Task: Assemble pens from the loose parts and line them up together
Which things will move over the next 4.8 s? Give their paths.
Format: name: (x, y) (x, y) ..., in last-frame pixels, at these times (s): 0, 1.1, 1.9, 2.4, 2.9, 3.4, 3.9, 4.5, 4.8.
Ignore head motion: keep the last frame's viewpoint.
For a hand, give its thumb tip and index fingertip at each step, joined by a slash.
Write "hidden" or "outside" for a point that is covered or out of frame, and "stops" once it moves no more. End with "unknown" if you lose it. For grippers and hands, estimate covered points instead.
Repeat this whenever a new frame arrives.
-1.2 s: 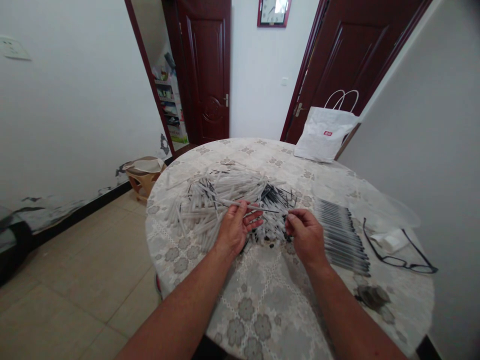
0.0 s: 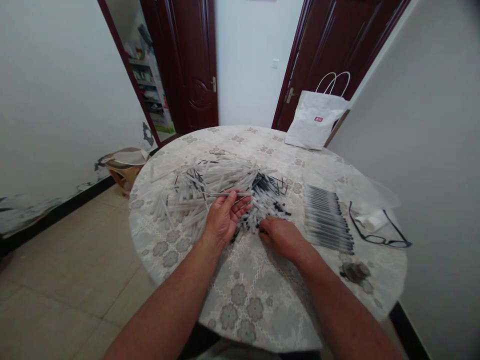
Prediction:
translucent pen barrel: (231, 195) (242, 200) (243, 201) (245, 202) stops
left hand: (236, 192)/(237, 193) (251, 202)/(251, 200) (253, 203)/(252, 202) (254, 204)/(253, 203) (252, 204)/(253, 202) (253, 203)/(252, 202) (253, 203)/(253, 202) (256, 205)/(256, 205) (256, 203)/(256, 206)
right hand: (264, 233)/(264, 235) (266, 208)/(265, 205) (269, 209)/(266, 215) (270, 208)/(268, 221) (270, 209)/(266, 220) (268, 211)/(266, 213) (267, 212)/(266, 217) (263, 215)/(263, 216) (265, 215)/(263, 221)

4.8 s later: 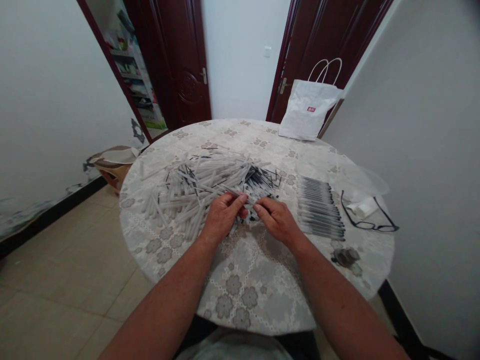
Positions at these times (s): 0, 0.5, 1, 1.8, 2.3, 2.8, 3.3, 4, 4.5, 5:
translucent pen barrel: (239, 197) (240, 196) (239, 198) (233, 195) (239, 198) (253, 203) (249, 199) (258, 202) stops
left hand: (248, 196)/(248, 199) (247, 196)/(247, 198) (250, 202)/(250, 199) (236, 191)/(238, 194) (248, 200)/(254, 199) (256, 207)/(259, 206) (250, 203)/(255, 202) (254, 208)/(259, 204) (255, 209)/(261, 208) (255, 211)/(259, 212)
right hand: (257, 207)/(255, 214) (258, 208)/(255, 207) (268, 201)/(266, 200) (266, 224)/(264, 223) (277, 193)/(274, 192) (281, 187)/(281, 187) (277, 192)/(277, 188) (279, 192)/(273, 188) (274, 198)/(269, 193) (273, 202)/(268, 200)

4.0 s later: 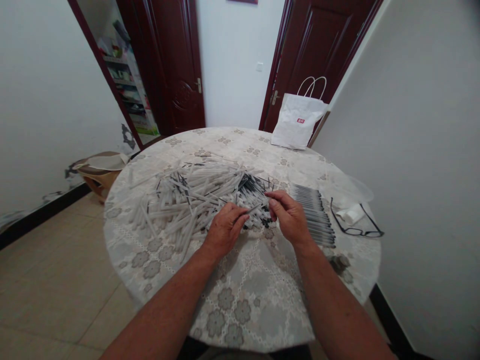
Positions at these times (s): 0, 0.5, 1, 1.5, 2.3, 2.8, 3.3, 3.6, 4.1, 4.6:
translucent pen barrel: (251, 211) (252, 212) (252, 215) (255, 210) (309, 199) (305, 203) hidden hidden hidden hidden
left hand: (248, 217)/(253, 212) (248, 218)/(255, 217) (249, 220)/(252, 221) (249, 218)/(253, 217) (240, 209)/(240, 211) (232, 204)/(233, 205) (223, 200)/(225, 201) (215, 197)/(218, 198) (176, 196)/(180, 194) (183, 258)/(182, 256)
right hand: (272, 201)/(266, 196) (267, 207)/(262, 202) (266, 210)/(261, 209) (266, 206)/(263, 197) (308, 202)/(305, 202) (322, 209)/(315, 208) (273, 206)/(271, 206) (245, 203)/(248, 199) (253, 203)/(255, 206) (279, 204)/(279, 202)

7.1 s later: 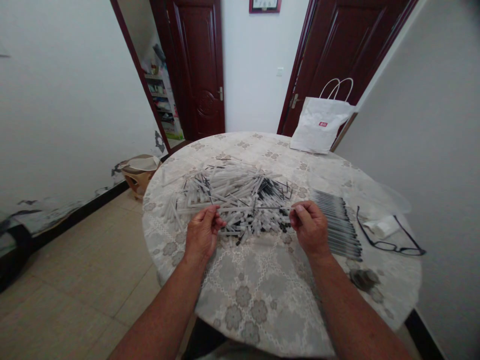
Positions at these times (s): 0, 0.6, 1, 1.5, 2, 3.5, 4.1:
translucent pen barrel: (220, 209) (225, 210) (227, 210) (249, 218) (245, 216) (254, 213) (251, 214)
left hand: (216, 208)/(217, 208) (217, 209)/(218, 208) (218, 208)/(219, 209) (233, 217)/(233, 213) (226, 213)/(226, 212) (232, 216)/(231, 213) (234, 216)/(232, 214)
right hand: (297, 207)/(295, 211) (297, 208)/(296, 207) (297, 210)/(296, 208) (272, 222)/(272, 221) (273, 223)/(272, 225) (282, 216)/(280, 214) (271, 217)/(272, 215)

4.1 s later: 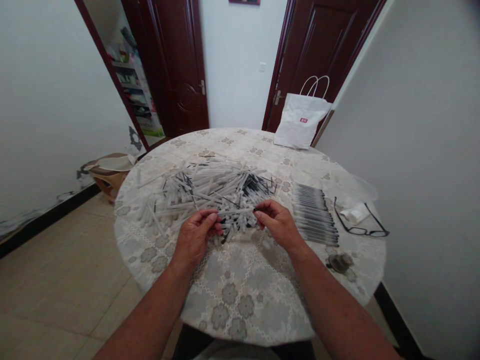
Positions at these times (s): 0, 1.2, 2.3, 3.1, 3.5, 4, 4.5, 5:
translucent pen barrel: (235, 212) (236, 215) (235, 217) (236, 217) (243, 218) (271, 193) stops
left hand: (218, 215)/(216, 213) (219, 217)/(217, 214) (218, 218)/(218, 216) (219, 217)/(219, 217) (231, 217)/(230, 217) (246, 228)/(248, 227) (246, 237)/(252, 233) (243, 239)/(245, 240)
right hand: (255, 213)/(257, 211) (257, 215)/(256, 212) (256, 214)/(257, 228) (255, 216)/(258, 229) (258, 220)/(254, 219) (290, 196)/(284, 194) stops

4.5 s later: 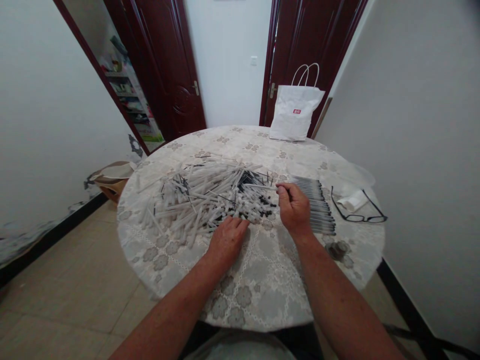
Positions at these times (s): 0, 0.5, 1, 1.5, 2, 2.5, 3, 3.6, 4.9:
translucent pen barrel: (264, 187) (262, 187) (262, 190) (259, 199) (246, 206) (228, 211) (224, 214) (234, 216) (307, 195)
clear pen cap: hidden hidden hidden (231, 213) (224, 212) (213, 208) (210, 209) hidden hidden
left hand: (243, 232)/(248, 228) (239, 234)/(242, 235) (241, 236)/(244, 236) (232, 218)/(230, 211) (226, 215)/(224, 207) (211, 207)/(210, 203) (208, 206)/(207, 204) (228, 213)/(230, 210) (215, 208)/(218, 210)
right hand: (282, 189)/(276, 187) (281, 189)/(276, 188) (281, 190)/(275, 189) (280, 191)/(275, 194) (265, 199)/(261, 201) (243, 217)/(239, 214) (235, 221)/(233, 220) (239, 222)/(238, 221) (307, 197)/(303, 198)

